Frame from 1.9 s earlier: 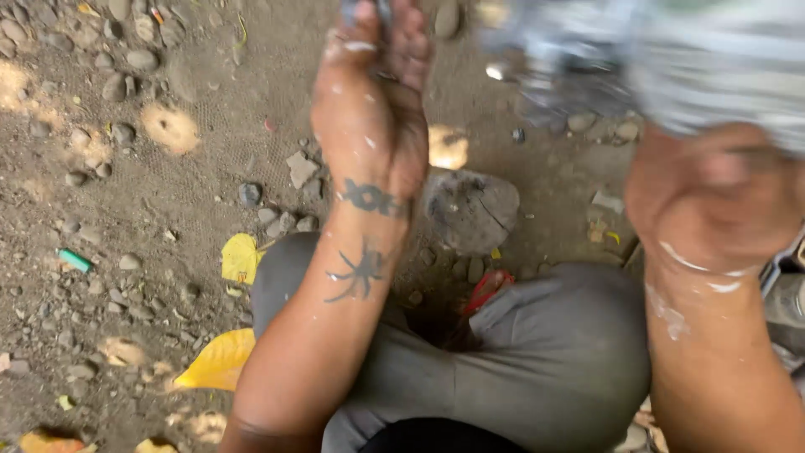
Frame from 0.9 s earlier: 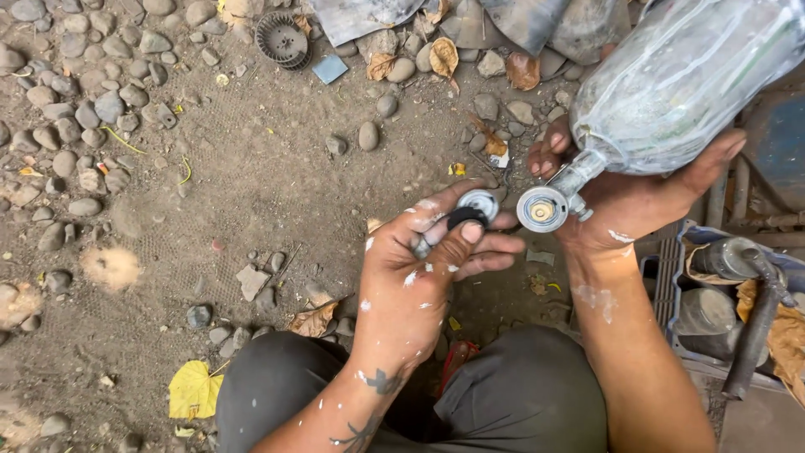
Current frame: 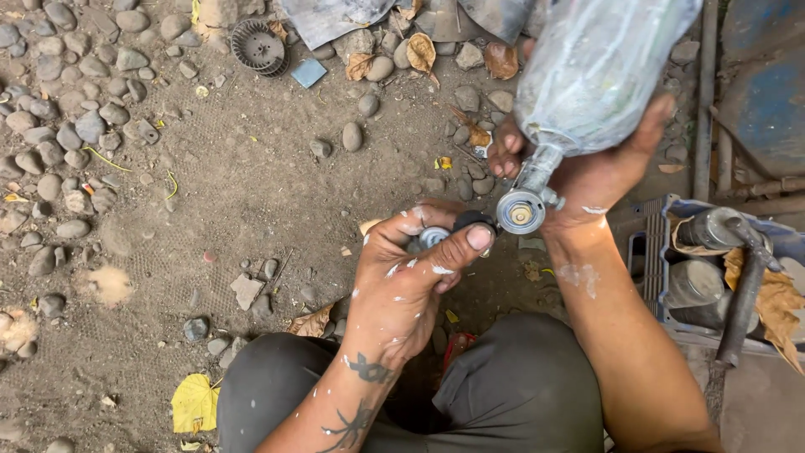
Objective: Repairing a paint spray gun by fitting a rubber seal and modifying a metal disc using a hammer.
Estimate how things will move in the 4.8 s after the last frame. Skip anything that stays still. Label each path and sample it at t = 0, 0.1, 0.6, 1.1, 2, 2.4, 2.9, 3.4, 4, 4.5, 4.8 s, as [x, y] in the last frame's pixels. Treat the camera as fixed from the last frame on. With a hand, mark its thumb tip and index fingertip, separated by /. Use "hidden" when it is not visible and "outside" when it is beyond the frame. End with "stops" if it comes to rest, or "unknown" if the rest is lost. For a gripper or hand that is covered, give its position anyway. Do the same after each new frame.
paint spray gun: [576, 94] [572, 92] [560, 101] [554, 107] [552, 108] [529, 101] [531, 95] [533, 105] [612, 108] [543, 103] [537, 109]
black rubber seal: [473, 225] [483, 232] [518, 238] [514, 239] [507, 239] [489, 226] [503, 232] [511, 243] [509, 247] [534, 245] [547, 250]
round metal air cap: [434, 238] [426, 247] [428, 265] [431, 267] [436, 271] [432, 272] hidden hidden hidden [482, 303] [474, 304]
left hand: [476, 238]/[465, 232] [487, 246]/[472, 241] [498, 240]/[502, 221] [495, 244]/[489, 227] [489, 246]/[470, 234] [470, 240]/[481, 214] [493, 257]/[492, 233] [507, 269]/[507, 249] [505, 271]/[495, 257] [524, 269]/[527, 248] [529, 278]/[542, 250]
right hand: [686, 114]/[531, 75] [675, 109]/[521, 70] [658, 102]/[513, 71] [660, 100]/[504, 81] [661, 104]/[500, 77] [616, 107]/[498, 113] [632, 89]/[485, 90] [642, 93]/[467, 66] [729, 139]/[562, 43] [659, 93]/[484, 80] [643, 87]/[479, 79]

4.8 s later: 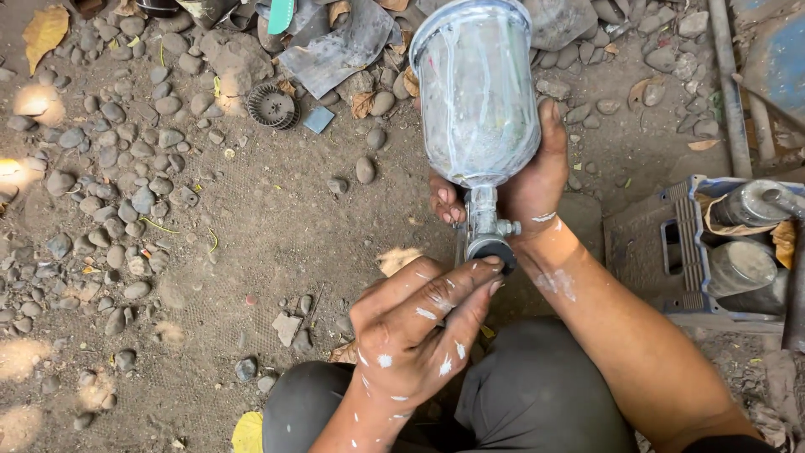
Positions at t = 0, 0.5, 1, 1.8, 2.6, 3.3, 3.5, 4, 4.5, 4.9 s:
paint spray gun: [481, 128] [475, 130] [478, 127] [482, 135] [477, 128] [467, 133] [463, 136] [441, 142] [439, 143] [446, 147]
black rubber seal: [494, 257] [486, 261] [487, 262] [485, 262] [486, 251] [482, 250] [478, 260] [469, 243] [468, 243] [472, 249]
round metal air cap: [436, 315] [424, 317] [400, 295] [407, 279] [407, 282] [411, 285] [412, 286] [406, 237] [408, 239] [412, 246]
left hand: [486, 284]/[486, 257] [480, 284]/[476, 262] [480, 275]/[454, 260] [480, 273]/[461, 273] [479, 266]/[456, 259] [479, 273]/[474, 249] [474, 269]/[460, 253] [466, 252]/[454, 219] [470, 251]/[469, 220] [472, 259]/[474, 229]
right hand: [566, 94]/[428, 111] [561, 98]/[432, 132] [570, 98]/[444, 125] [568, 108]/[448, 129] [561, 97]/[440, 126] [546, 102]/[412, 117] [539, 110]/[429, 136] [496, 105]/[421, 107] [499, 110]/[421, 120] [505, 109]/[425, 123]

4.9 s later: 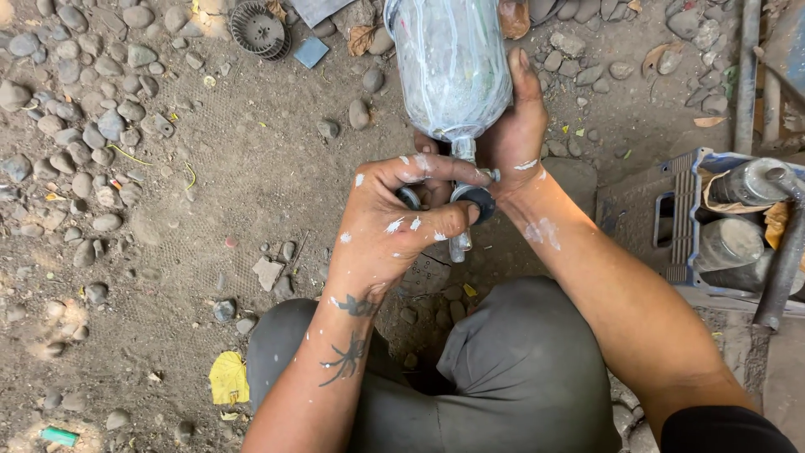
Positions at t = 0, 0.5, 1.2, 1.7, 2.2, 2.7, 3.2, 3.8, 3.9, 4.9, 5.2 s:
paint spray gun: [455, 88] [465, 76] [486, 66] [499, 63] [503, 69] [511, 69] [500, 69] [495, 66] [495, 67] [507, 73] [509, 74]
black rubber seal: [475, 205] [472, 191] [472, 180] [475, 182] [483, 189] [486, 190] [478, 193] [480, 170] [476, 169] [496, 190] [498, 194]
round metal air cap: [409, 198] [397, 201] [404, 214] [421, 228] [433, 243] [436, 244] [430, 229] [431, 212] [431, 210] [429, 229] [426, 230]
left hand: [475, 217]/[480, 183] [470, 205]/[465, 175] [468, 198]/[459, 199] [471, 200]/[465, 219] [483, 205]/[479, 226] [485, 209]/[481, 227] [476, 207]/[449, 200] [451, 187]/[466, 169] [431, 174]/[461, 171] [491, 207]/[478, 190] [491, 211]/[464, 176]
right hand: [529, 44]/[433, 58] [540, 37]/[438, 56] [571, 27]/[449, 42] [590, 36]/[460, 57] [601, 30]/[450, 42] [615, 28]/[459, 38] [601, 44]/[457, 66] [583, 35]/[462, 60] [581, 37]/[464, 58] [606, 32]/[458, 65] [612, 36]/[457, 55]

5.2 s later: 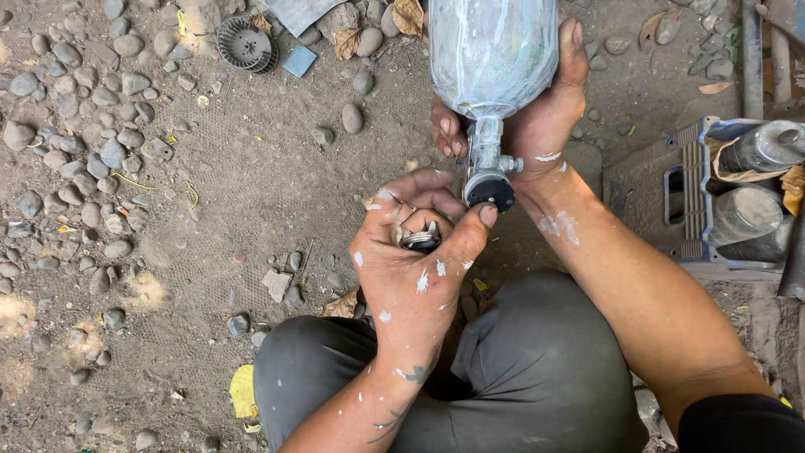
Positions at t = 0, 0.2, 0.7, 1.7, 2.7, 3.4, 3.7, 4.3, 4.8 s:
black rubber seal: [491, 195] [491, 192] [496, 194] [499, 200] [499, 202] [498, 204] [502, 207] stops
left hand: [485, 213]/[454, 179] [484, 214]/[467, 202] [484, 218]/[470, 204] [485, 227]/[470, 218] [483, 229]/[467, 218] [482, 229]/[467, 218] [486, 234]/[469, 220] stops
right hand: [597, 18]/[438, 54] [600, 19]/[445, 62] [608, 25]/[451, 58] [610, 43]/[448, 60] [606, 37]/[458, 79] [603, 32]/[454, 75] [614, 25]/[464, 65] [604, 25]/[452, 73] [608, 24]/[440, 45]

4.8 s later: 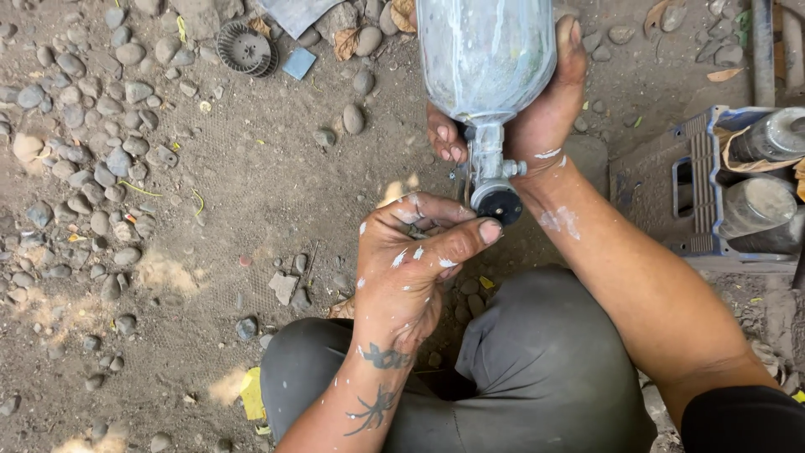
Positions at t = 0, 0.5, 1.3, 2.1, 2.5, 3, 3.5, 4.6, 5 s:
paint spray gun: [485, 70] [485, 58] [486, 62] [486, 55] [485, 53] [476, 56] [472, 58] [458, 69] [465, 68]
black rubber seal: [499, 208] [483, 217] [479, 219] [478, 222] [479, 220] [473, 223] [468, 215] [474, 198] [471, 201]
round metal air cap: [416, 232] hidden hidden hidden hidden hidden [410, 238] [435, 225] [431, 228]
left hand: [487, 236]/[470, 224] [468, 244]/[451, 234] [468, 239]/[447, 232] [463, 243]/[443, 233] [461, 240]/[442, 230] [459, 241]/[441, 234] [455, 234]/[437, 209] [474, 218]/[471, 181] [476, 208]/[466, 184]
right hand: [601, 10]/[427, 43] [598, 21]/[450, 40] [595, 29]/[445, 50] [601, 26]/[448, 49] [601, 21]/[441, 48] [590, 28]/[438, 52] [580, 28]/[439, 48] [536, 29]/[429, 57] [541, 28]/[435, 56]

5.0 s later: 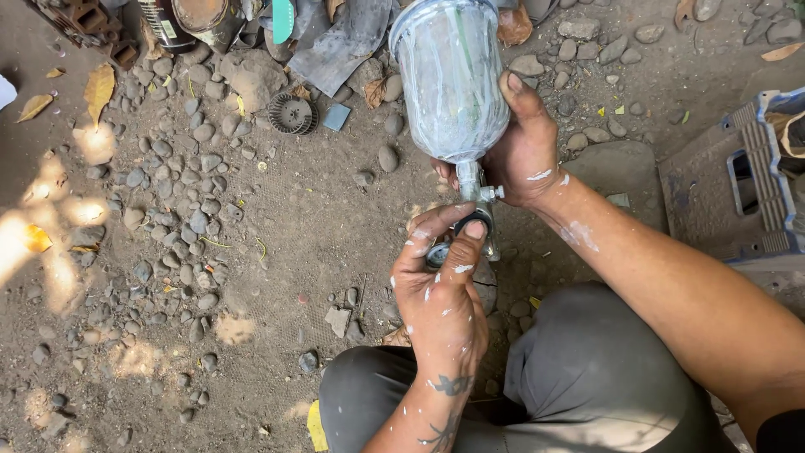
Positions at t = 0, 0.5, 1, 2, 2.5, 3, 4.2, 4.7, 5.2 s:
paint spray gun: [458, 111] [469, 106] [570, 86] outside hidden hidden hidden hidden hidden
black rubber seal: [473, 226] [463, 217] [435, 192] [428, 219] [425, 247] [395, 238] hidden [458, 268] [460, 270]
round metal air cap: [439, 254] [429, 245] hidden hidden [403, 263] [404, 253] hidden hidden hidden
left hand: [478, 233]/[467, 212] [470, 225]/[458, 214] [425, 202]/[414, 215] [418, 226]/[419, 224] [426, 249]/[423, 244] [396, 241]/[402, 232] [456, 269]/[452, 257] [460, 267]/[418, 261] [462, 272]/[424, 264]
right hand: [517, 72]/[433, 103] [533, 67]/[449, 82] [651, 30]/[611, 55] outside [623, 211]/[623, 199] [418, 266]/[413, 247] [488, 256]/[491, 248] [485, 256]/[482, 248] [476, 261]/[472, 252]

